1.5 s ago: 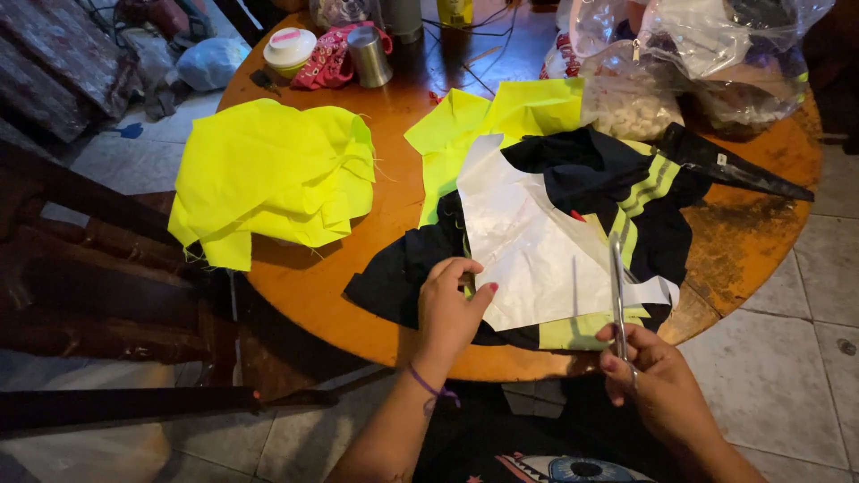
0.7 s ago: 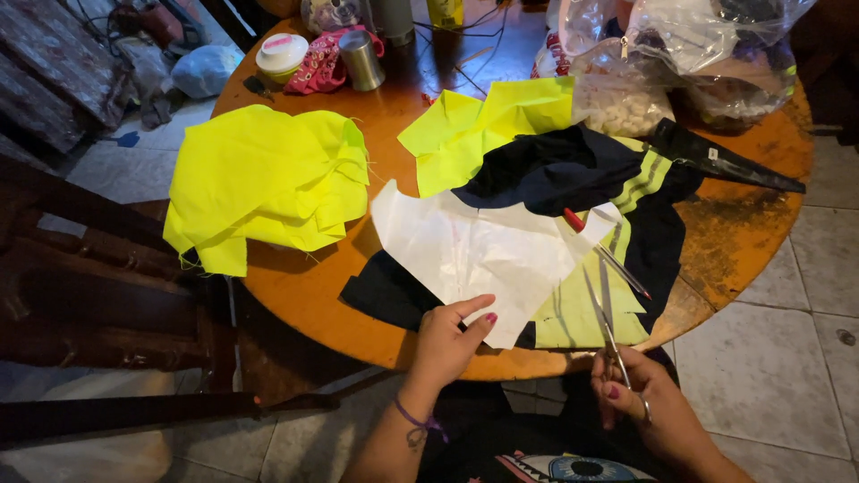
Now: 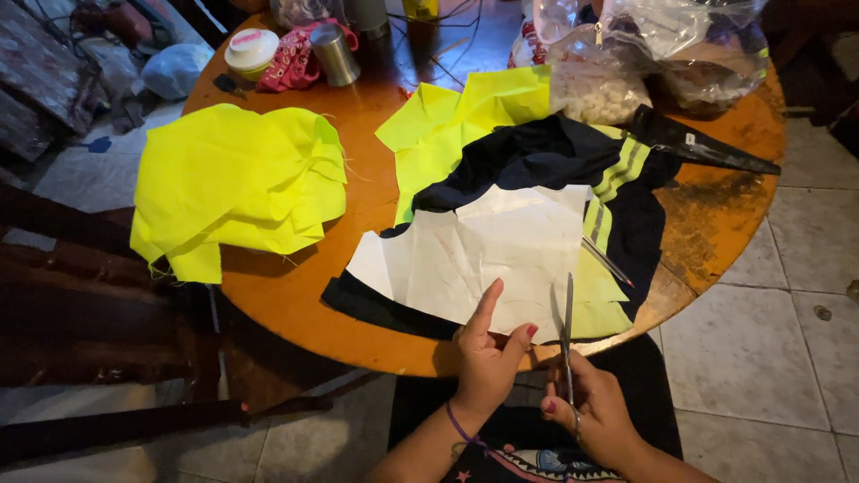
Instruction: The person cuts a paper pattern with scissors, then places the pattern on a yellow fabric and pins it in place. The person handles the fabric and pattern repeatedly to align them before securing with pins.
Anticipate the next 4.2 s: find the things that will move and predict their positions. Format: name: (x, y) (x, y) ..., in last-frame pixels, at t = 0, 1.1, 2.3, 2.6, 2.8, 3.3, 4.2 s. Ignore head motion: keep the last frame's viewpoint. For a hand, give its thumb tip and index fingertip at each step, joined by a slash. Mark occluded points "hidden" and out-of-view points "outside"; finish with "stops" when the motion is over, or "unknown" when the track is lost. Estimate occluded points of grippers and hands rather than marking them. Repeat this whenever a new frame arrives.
metal scissors: (566, 352) (566, 348) (572, 335) (573, 336) (574, 332) (575, 320) (587, 316)
white paper pattern: (476, 262) (479, 263) (483, 275) (483, 276) (485, 277) (483, 281) (494, 293)
left hand: (532, 326)/(502, 283) (534, 334)/(504, 289) (539, 358)/(509, 304) (539, 359)/(510, 304) (542, 362)/(513, 307) (547, 369)/(515, 309) (546, 388)/(520, 321)
right hand: (539, 398)/(538, 370) (536, 390)/(551, 388) (541, 379)/(540, 365) (542, 383)/(542, 375) (543, 378)/(542, 368) (542, 373)/(540, 363) (555, 375)/(562, 365)

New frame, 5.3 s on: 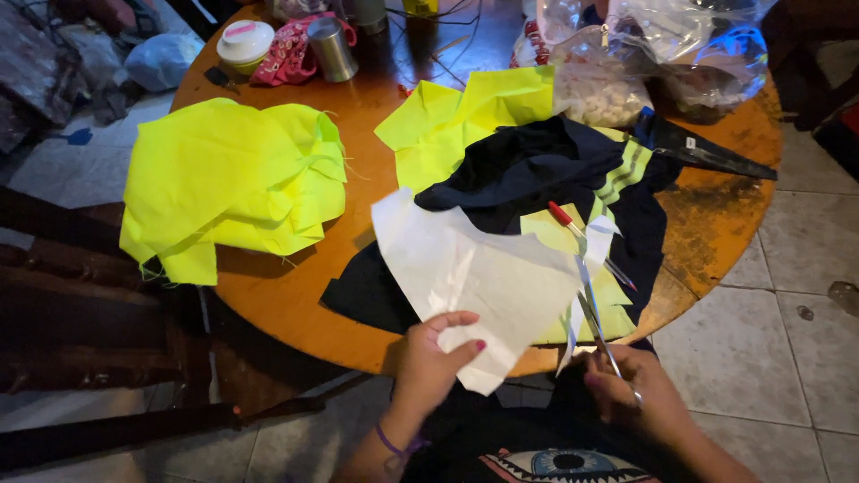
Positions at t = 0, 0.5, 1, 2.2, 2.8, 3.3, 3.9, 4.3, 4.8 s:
metal scissors: (597, 333) (608, 367) (590, 356) (591, 359) (584, 353) (582, 352) (577, 345) (573, 340) (572, 335)
white paper pattern: (476, 284) (455, 264) (464, 271) (466, 274) (478, 279) (480, 286) (478, 293) stops
left hand: (481, 345)/(475, 321) (443, 324)/(446, 279) (445, 339)/(454, 290) (441, 346)/(457, 296) (449, 356)/(469, 307) (451, 362)/(473, 311) (450, 370)/(474, 324) stops
right hand: (585, 376)/(595, 388) (615, 418)/(630, 414) (587, 409)/(602, 400) (592, 411)/(610, 410) (584, 403)/(603, 405) (577, 404)/(598, 405) (566, 399)/(574, 395) stops

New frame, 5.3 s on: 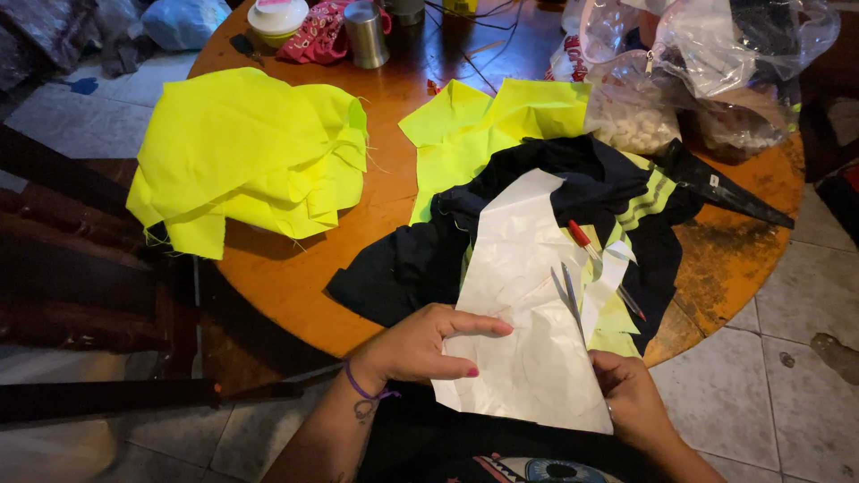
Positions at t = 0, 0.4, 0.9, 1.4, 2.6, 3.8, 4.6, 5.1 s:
metal scissors: (577, 322) (576, 320) (581, 332) (686, 229) (584, 352) (577, 345) (565, 343) (567, 343)
white paper pattern: (521, 309) (521, 312) (514, 298) (499, 265) (533, 212) (499, 236) (503, 246) (504, 245)
left hand: (475, 371)/(508, 331) (476, 370)/(510, 333) (471, 361)/(502, 321) (444, 252)/(482, 262) (472, 250)/(480, 202) (436, 272)/(453, 226) (446, 286)/(457, 239) (449, 286)/(458, 238)
right hand: (561, 403)/(558, 371) (559, 400)/(558, 374) (564, 396)/(566, 381) (630, 301)/(629, 212) (585, 411)/(582, 408) (583, 390)/(573, 393) (562, 402)/(560, 392) (560, 407)/(569, 397)

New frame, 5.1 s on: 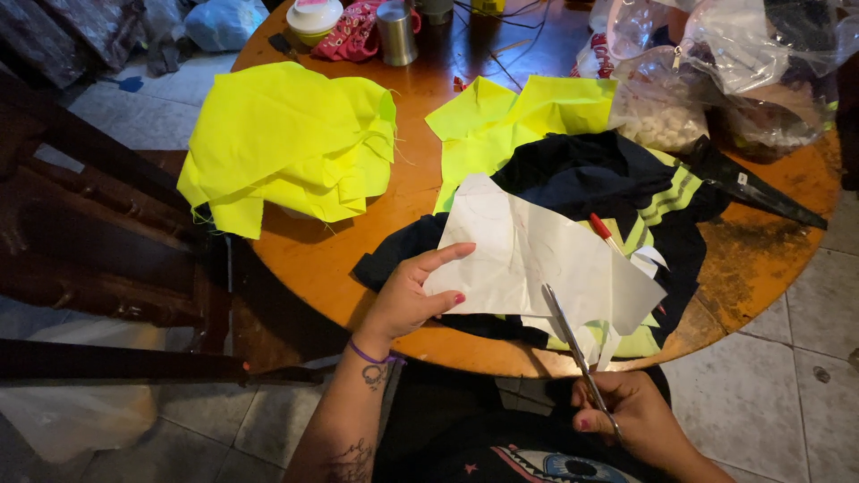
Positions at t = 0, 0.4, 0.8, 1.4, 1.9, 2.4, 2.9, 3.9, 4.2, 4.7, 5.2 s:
metal scissors: (578, 357) (581, 358) (583, 358) (589, 355) (588, 352) (589, 346) (584, 342) (585, 332) (582, 327) (635, 257) (661, 257)
white paper pattern: (517, 258) (515, 256) (519, 259) (522, 269) (519, 270) (516, 281) (513, 287) (525, 309) (522, 309) (514, 337) (525, 300)
left hand: (461, 296)/(471, 250) (467, 297)/(474, 251) (471, 302)/(480, 253) (483, 312)/(495, 263) (481, 312)/(494, 263) (482, 323)/(498, 275) (483, 329)/(501, 283) (486, 344)/(509, 302) (484, 343)/(506, 300) (466, 360)/(498, 318) (501, 318)/(489, 278)
right hand: (569, 420)/(578, 411) (565, 418)/(582, 417) (567, 422)/(580, 413) (569, 403)/(582, 414) (565, 399)/(582, 413) (563, 396)/(576, 408) (557, 396)/(568, 405) (566, 388)/(564, 383) (560, 376)/(561, 382) (577, 303)/(587, 288) (585, 281)/(622, 288)

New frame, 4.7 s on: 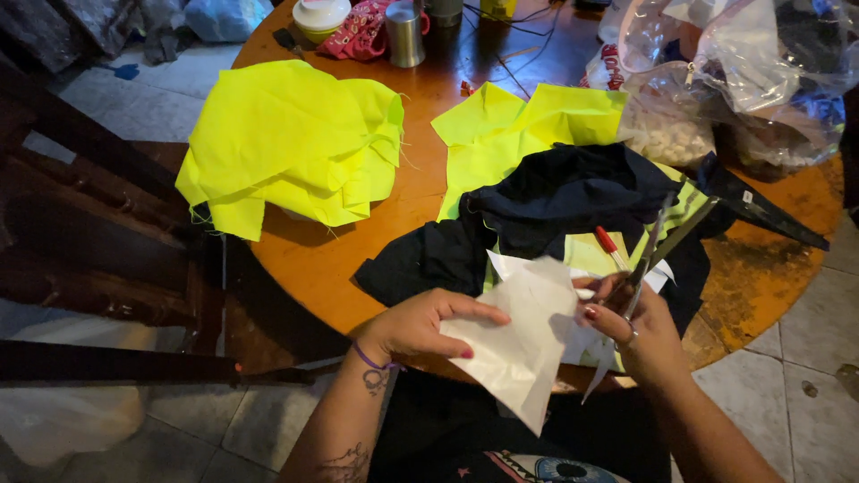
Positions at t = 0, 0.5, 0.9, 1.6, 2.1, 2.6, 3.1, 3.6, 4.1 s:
metal scissors: (647, 262) (703, 266) (664, 378) (661, 374) (655, 371) (652, 366) (684, 331) (786, 289) (829, 287)
white paper pattern: (521, 338) (542, 303) (537, 288) (568, 310) (574, 309) (576, 315) (545, 303) (418, 243) (452, 249)
white paper scraps: (591, 342) (591, 342) (591, 342) (591, 342) (591, 342) (591, 342) (591, 342) (591, 342) (608, 306)
left hand: (473, 360)/(506, 319) (507, 319)/(495, 278) (477, 302)/(475, 263) (494, 324)/(499, 288) (496, 324)/(500, 288) (498, 328)/(502, 293) (478, 320)/(480, 285) (390, 279)/(370, 246) (578, 384)/(578, 292)
right hand: (585, 306)/(594, 291) (593, 285)/(630, 293) (604, 421)/(606, 410) (597, 433)/(592, 423) (579, 425)/(598, 430) (572, 421)/(599, 433) (603, 379)/(610, 375) (716, 320)/(747, 342) (612, 309)/(640, 261)

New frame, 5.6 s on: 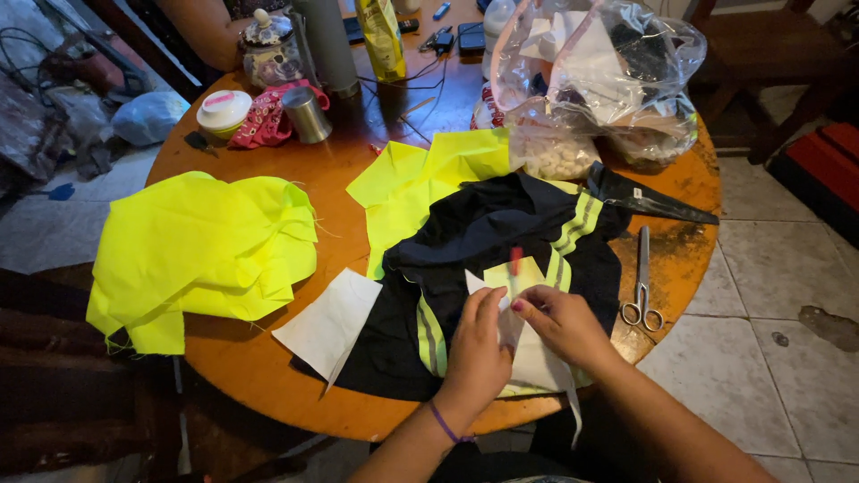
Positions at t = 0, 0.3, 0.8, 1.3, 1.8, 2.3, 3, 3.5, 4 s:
white paper scraps: (526, 335) (535, 336) (562, 277) (614, 189) (633, 197) stops
red-capped pen: (515, 268) (503, 268) (559, 218) (583, 181) (576, 191) stops
small neon yellow fabric piece: (450, 161) (450, 161) (450, 161) (445, 168) (452, 152) (465, 7) (330, 179) (352, 166) (377, 203)
left hand: (498, 348)/(505, 290) (517, 340)/(510, 280) (481, 315)/(470, 265) (427, 185)/(412, 176) (430, 140)/(428, 136) (400, 38)/(406, 21) (268, 156)/(289, 138) (318, 142)/(320, 121) (370, 238)/(397, 191)
right hand: (516, 305)/(516, 305) (516, 329)/(523, 299) (567, 261)/(587, 274) (614, 185)/(616, 170) (575, 234)/(583, 205) (534, 287)/(554, 226) (480, 213)/(488, 187) (425, 201)/(426, 196) (499, 261)/(464, 184)

